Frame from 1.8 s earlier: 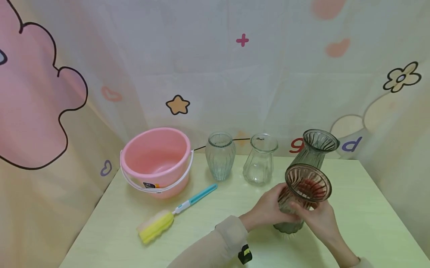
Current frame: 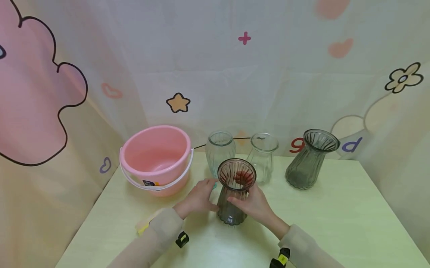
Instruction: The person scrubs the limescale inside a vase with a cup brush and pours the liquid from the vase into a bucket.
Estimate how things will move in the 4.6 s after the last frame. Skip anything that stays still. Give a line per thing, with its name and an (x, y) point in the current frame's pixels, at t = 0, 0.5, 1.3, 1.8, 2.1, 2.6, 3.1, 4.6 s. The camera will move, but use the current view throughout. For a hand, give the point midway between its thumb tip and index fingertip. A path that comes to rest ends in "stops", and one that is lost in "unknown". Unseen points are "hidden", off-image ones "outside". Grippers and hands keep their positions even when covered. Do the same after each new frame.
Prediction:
yellow sponge cup brush with blue handle: (177, 208) (178, 206) (178, 199) (190, 181) (196, 149) (223, 134) (236, 152) (235, 183)
left hand: (220, 189) (209, 187) (213, 175) (205, 146) (198, 113) (208, 88) (237, 113) (239, 148)

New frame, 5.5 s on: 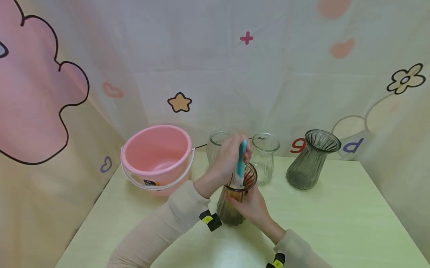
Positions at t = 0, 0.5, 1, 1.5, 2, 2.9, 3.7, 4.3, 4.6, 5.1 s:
yellow sponge cup brush with blue handle: (239, 180) (239, 189) (238, 189) (235, 167) (238, 183) (238, 186) (235, 166) (237, 186) (236, 187) (235, 173)
left hand: (246, 145) (246, 156) (244, 157) (239, 130) (243, 148) (243, 153) (238, 128) (242, 152) (242, 153) (239, 137)

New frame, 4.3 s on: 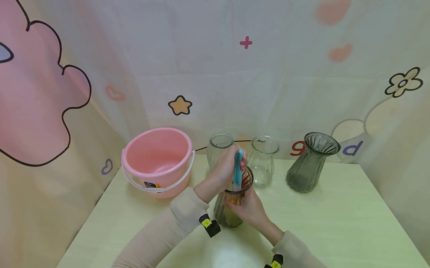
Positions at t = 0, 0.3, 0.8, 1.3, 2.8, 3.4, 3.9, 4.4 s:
yellow sponge cup brush with blue handle: (236, 188) (236, 189) (234, 174) (233, 169) (233, 185) (231, 167) (234, 185) (235, 189)
left hand: (242, 154) (241, 155) (238, 138) (236, 136) (237, 149) (232, 130) (238, 150) (240, 155)

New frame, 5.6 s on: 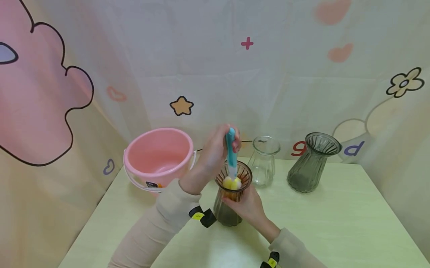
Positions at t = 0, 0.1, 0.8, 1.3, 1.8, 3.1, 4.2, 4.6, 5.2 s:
yellow sponge cup brush with blue handle: (232, 170) (233, 177) (233, 188) (235, 184) (233, 166) (235, 188) (238, 175) (239, 188) (237, 188)
left hand: (234, 135) (236, 141) (237, 156) (238, 150) (236, 129) (238, 152) (242, 139) (245, 155) (241, 154)

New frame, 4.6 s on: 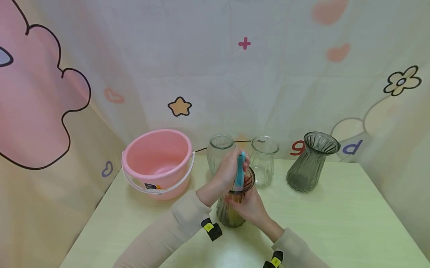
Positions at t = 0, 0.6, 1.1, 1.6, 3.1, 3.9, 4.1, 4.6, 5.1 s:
yellow sponge cup brush with blue handle: (239, 188) (236, 189) (233, 169) (235, 174) (237, 184) (236, 181) (237, 187) stops
left hand: (244, 155) (240, 155) (236, 133) (239, 138) (243, 149) (241, 144) (240, 151) (241, 155) (244, 150)

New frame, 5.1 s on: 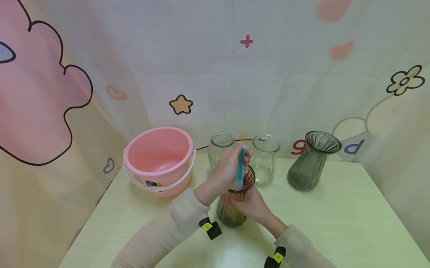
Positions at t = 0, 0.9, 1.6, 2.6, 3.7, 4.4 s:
yellow sponge cup brush with blue handle: (239, 185) (234, 155) (196, 118) (189, 190) (181, 205) (180, 208)
left hand: (245, 148) (239, 118) (197, 58) (223, 161) (216, 181) (217, 184)

